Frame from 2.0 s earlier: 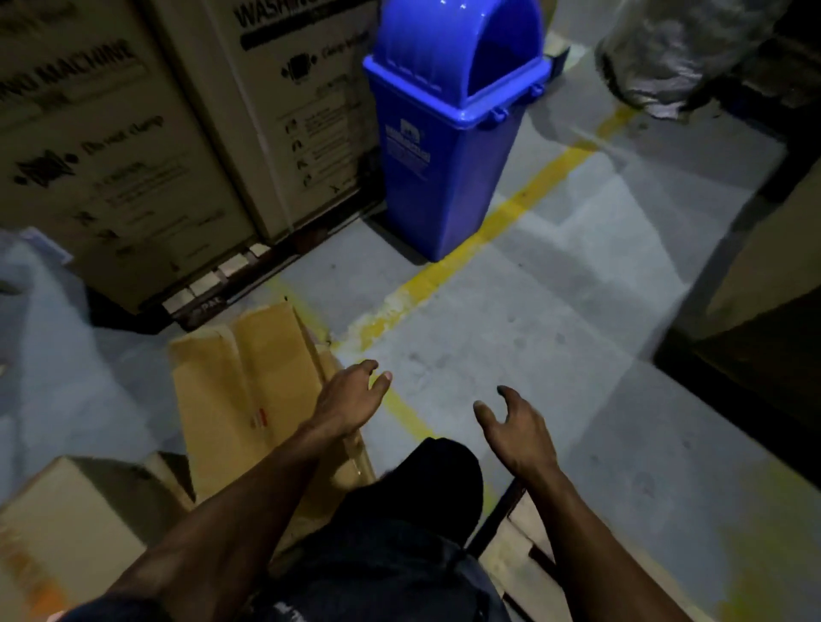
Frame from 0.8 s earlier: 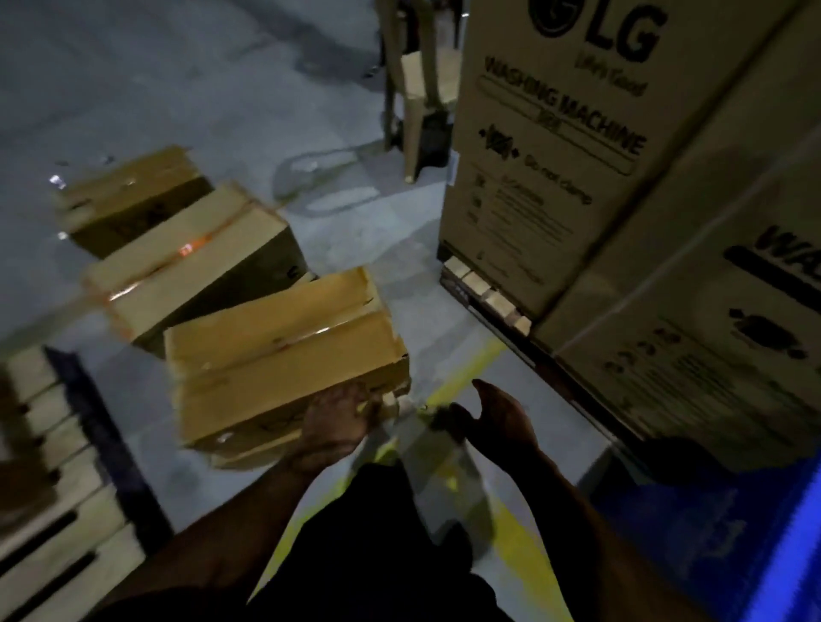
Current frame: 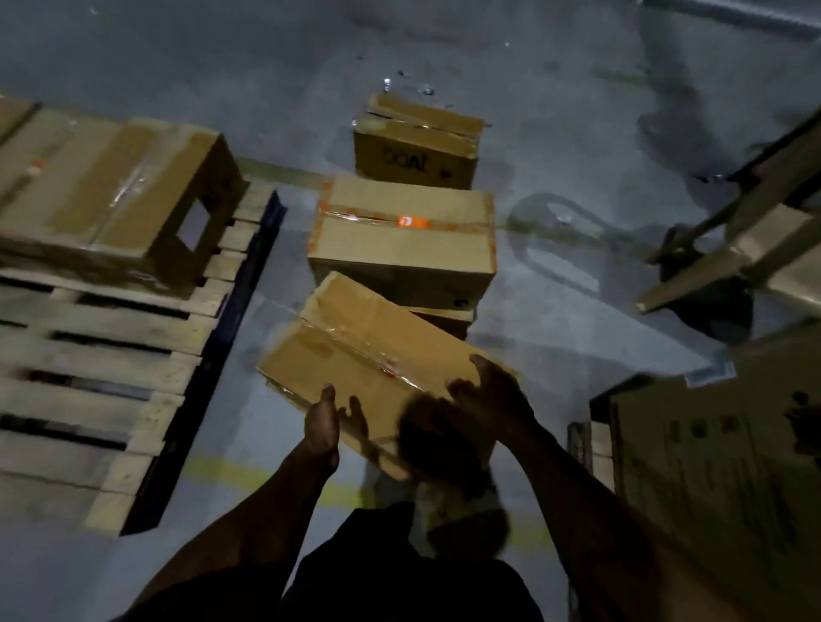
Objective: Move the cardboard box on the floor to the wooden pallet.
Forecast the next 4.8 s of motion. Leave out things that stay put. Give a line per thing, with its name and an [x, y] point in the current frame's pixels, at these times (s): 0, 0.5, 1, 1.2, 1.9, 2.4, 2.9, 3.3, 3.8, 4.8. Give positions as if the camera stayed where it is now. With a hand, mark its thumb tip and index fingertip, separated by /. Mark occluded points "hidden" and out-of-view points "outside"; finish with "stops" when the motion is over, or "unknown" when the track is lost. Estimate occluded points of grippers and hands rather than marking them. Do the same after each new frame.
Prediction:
brown cardboard box with clear tape and small red label: [382, 372] [382, 372] [396, 372] [398, 371] [336, 445] outside outside outside outside outside
right hand: [445, 376]/[469, 353] [425, 341]/[433, 325] [412, 351]/[420, 336] [411, 350]/[420, 335] [343, 388]/[356, 349] [128, 547]/[181, 476] outside outside outside outside

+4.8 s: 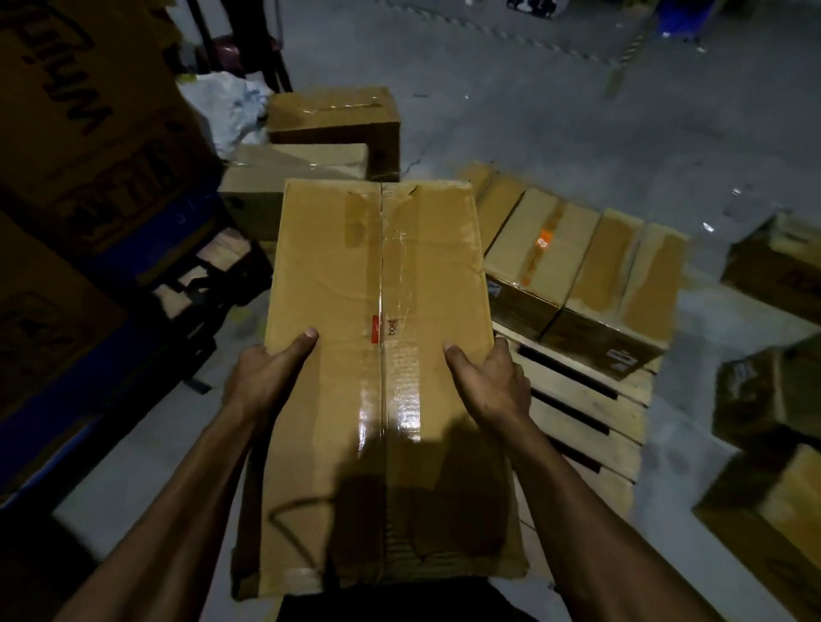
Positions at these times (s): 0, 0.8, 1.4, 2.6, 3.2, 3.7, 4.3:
brown cardboard box with clear tape and small red label: [381, 378] [490, 395] [574, 441] [571, 422] [580, 416] stops
left hand: [315, 328]/[302, 356] [460, 312]/[435, 331] [568, 397]/[538, 403] [560, 398]/[542, 394] [541, 437]/[520, 433] [521, 459]/[518, 456] [521, 456]/[510, 455]
right hand: [450, 338]/[484, 342] [564, 397]/[597, 428] [646, 438]/[659, 459] [624, 421]/[639, 438] [617, 477]/[626, 497] [613, 506]/[619, 524] [612, 509]/[619, 526]

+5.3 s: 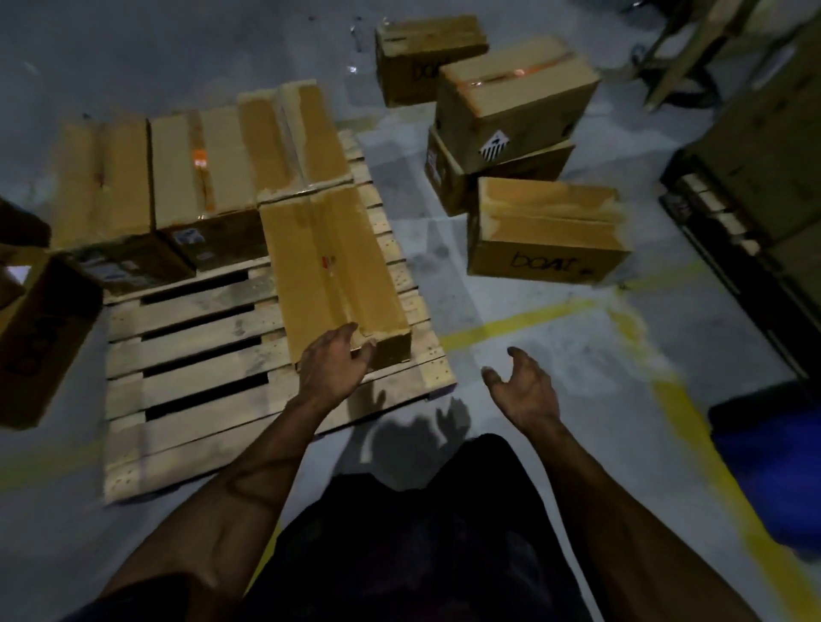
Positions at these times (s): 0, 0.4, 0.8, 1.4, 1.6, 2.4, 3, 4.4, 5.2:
brown cardboard box with yellowish tape: [548, 231] [548, 231] [548, 231] [548, 231] [548, 231] [548, 231] [535, 240] [551, 285] [584, 260]
left hand: [371, 338]/[352, 324] [500, 276]/[476, 267] [592, 205]/[557, 204] [583, 121]/[554, 133] [587, 116]/[559, 133] [640, 122]/[621, 151] [581, 200]/[581, 226] [621, 237]/[640, 247] [802, 175]/[808, 220]
right hand: [485, 366]/[514, 348] [612, 307]/[629, 292] [697, 219]/[706, 204] [674, 85]/[668, 73] [655, 82]/[641, 76] [654, 79]/[623, 77] [576, 165]/[553, 158] [583, 192]/[562, 184] [693, 103]/[646, 101]

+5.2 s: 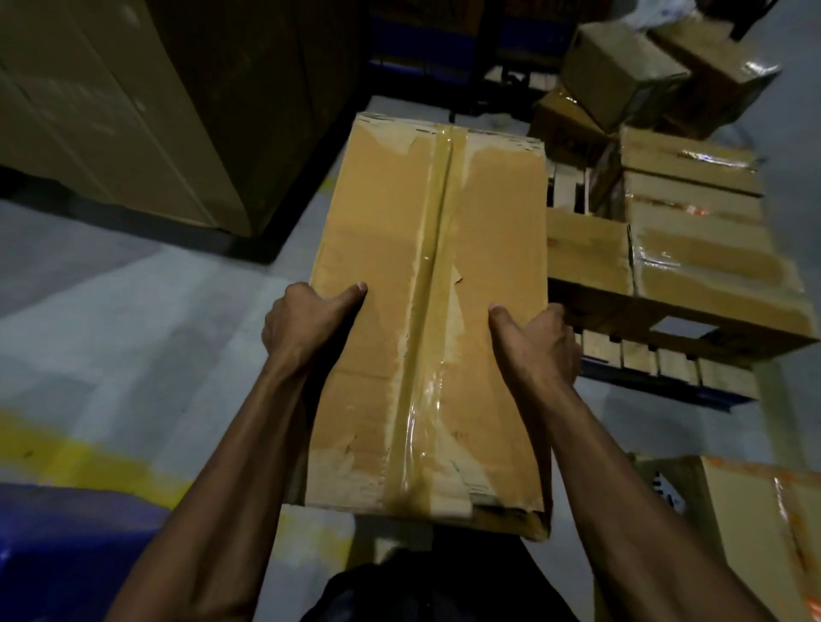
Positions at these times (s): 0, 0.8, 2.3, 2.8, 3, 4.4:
brown cardboard box with yellowish tape: [430, 318] [388, 132] [507, 48] [516, 71] [519, 94] [541, 204]
left hand: [361, 277]/[325, 305] [331, 49]/[310, 82] outside outside/[521, 3] [532, 12]/[537, 23] [536, 160]/[549, 157]
right hand: [499, 300]/[536, 311] [426, 67]/[458, 87] outside/[538, 9] [526, 6]/[525, 33] [532, 42]/[528, 67] [539, 189]/[549, 207]

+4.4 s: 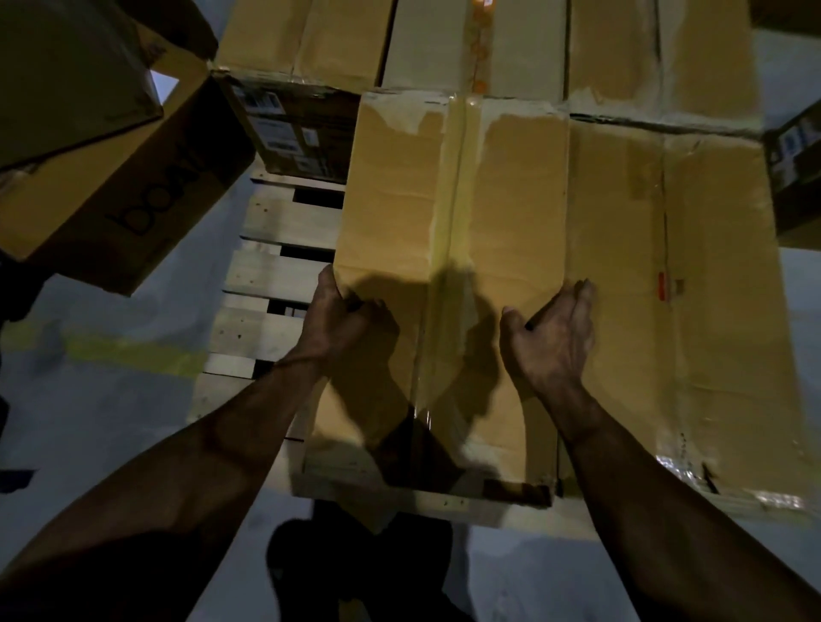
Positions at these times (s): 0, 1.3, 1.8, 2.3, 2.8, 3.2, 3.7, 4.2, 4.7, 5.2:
brown cardboard box with yellowish tape: [446, 289] [450, 277] [448, 279] outside stops
left hand: [382, 302]/[349, 265] [365, 442]/[327, 355] [378, 469]/[333, 362] [421, 521]/[371, 411] unknown
right hand: [513, 305]/[574, 285] [483, 484]/[537, 386] [493, 462]/[530, 419] outside unknown

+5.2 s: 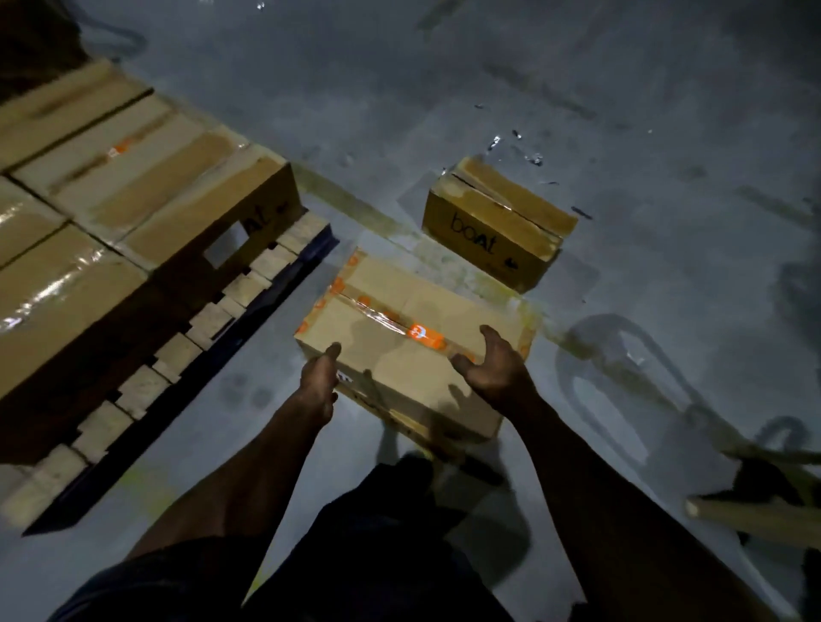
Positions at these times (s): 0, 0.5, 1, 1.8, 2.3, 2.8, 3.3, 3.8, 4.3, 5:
tan cardboard box with orange printed tape: [413, 344] [413, 344] [413, 344] [413, 364] [338, 431] outside outside outside outside outside
left hand: [339, 346]/[336, 356] [353, 344]/[348, 367] [396, 373]/[395, 396] [394, 389]/[401, 411] [284, 495]/[294, 530] outside outside unknown
right hand: [452, 352]/[485, 326] [458, 282]/[466, 253] [448, 303]/[445, 283] [428, 321]/[433, 299] [348, 372]/[363, 334] [73, 553]/[113, 464] outside outside unknown

